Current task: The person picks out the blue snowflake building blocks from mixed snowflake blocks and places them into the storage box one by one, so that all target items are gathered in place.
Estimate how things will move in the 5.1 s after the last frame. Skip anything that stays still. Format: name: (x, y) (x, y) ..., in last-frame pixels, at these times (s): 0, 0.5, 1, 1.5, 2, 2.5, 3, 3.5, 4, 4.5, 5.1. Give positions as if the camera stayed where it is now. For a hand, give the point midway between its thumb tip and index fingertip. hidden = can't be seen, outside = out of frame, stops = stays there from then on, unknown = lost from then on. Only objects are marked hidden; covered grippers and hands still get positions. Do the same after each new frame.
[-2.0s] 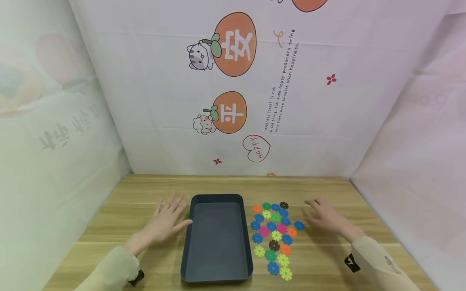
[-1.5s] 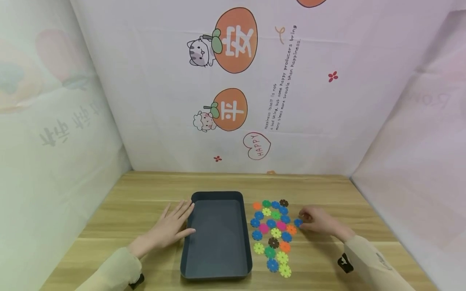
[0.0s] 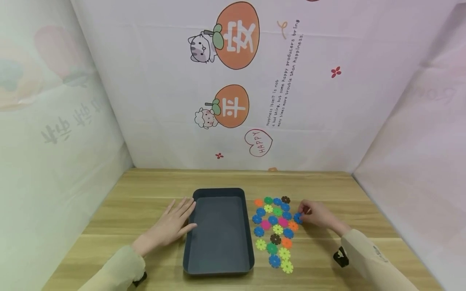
blue snowflake block: (298, 217) (287, 212) (257, 216) (228, 231) (209, 243) (204, 252) (204, 254) stops
right hand: (304, 217) (294, 211) (265, 212) (236, 228) (217, 238) (212, 247) (211, 250) (220, 238) (248, 215) (279, 209) (293, 212)

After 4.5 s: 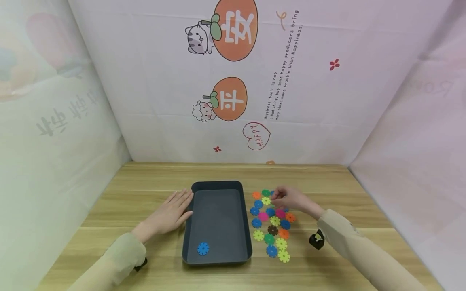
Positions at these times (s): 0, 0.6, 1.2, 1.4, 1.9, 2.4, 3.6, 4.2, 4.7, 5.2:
blue snowflake block: (285, 209) (285, 209) (283, 207) (284, 207) (283, 206) (282, 205) (236, 210) (213, 226) (205, 233) (204, 236)
right hand: (277, 202) (291, 205) (291, 209) (291, 209) (292, 207) (290, 203) (245, 206) (221, 222) (213, 229) (211, 232)

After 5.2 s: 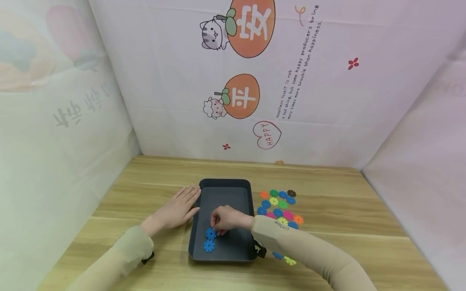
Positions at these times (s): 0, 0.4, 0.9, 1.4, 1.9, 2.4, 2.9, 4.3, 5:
blue snowflake block: (291, 200) (291, 200) (291, 200) (291, 200) (291, 200) (291, 199) (291, 199) (264, 196) (227, 210)
right hand: (218, 230) (218, 230) (235, 214) (278, 196) (299, 199) (298, 203) (298, 203) (272, 195) (235, 208)

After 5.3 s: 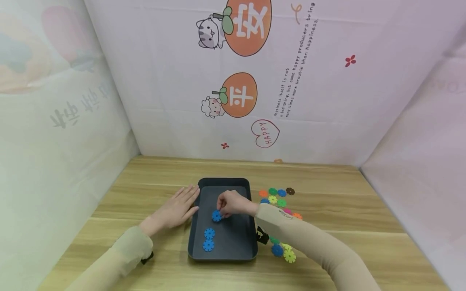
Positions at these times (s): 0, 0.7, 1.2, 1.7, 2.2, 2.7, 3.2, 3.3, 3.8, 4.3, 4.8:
blue snowflake block: (282, 192) (282, 192) (282, 192) (282, 192) (282, 192) (281, 192) (281, 192) (281, 192) (283, 195) (279, 191) (253, 193)
right hand: (225, 213) (217, 218) (218, 218) (238, 202) (277, 189) (289, 194) (287, 194) (288, 195) (290, 196) (286, 191) (261, 192)

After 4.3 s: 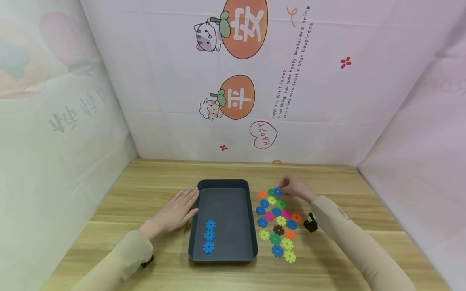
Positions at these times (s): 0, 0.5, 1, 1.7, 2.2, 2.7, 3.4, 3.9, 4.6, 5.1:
blue snowflake block: (277, 192) (252, 194) (228, 203) (212, 212) stops
right hand: (285, 191) (260, 192) (234, 201) (219, 209) (218, 211) (218, 211) (251, 194) (285, 203) (297, 224) (297, 224)

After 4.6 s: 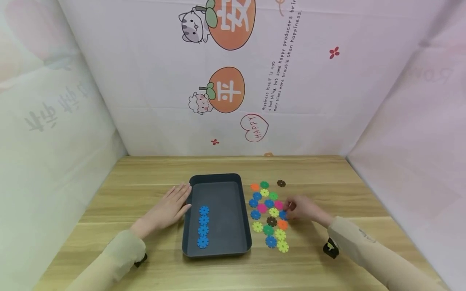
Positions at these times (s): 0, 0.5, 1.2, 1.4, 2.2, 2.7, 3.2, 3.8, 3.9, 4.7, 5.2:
blue snowflake block: (283, 215) (283, 214) (279, 208) (270, 202) (233, 191) (211, 197) (207, 199) stops
right hand: (290, 216) (290, 216) (285, 204) (278, 197) (240, 188) (218, 194) (212, 195) (210, 197) (210, 197) (237, 192) (267, 212)

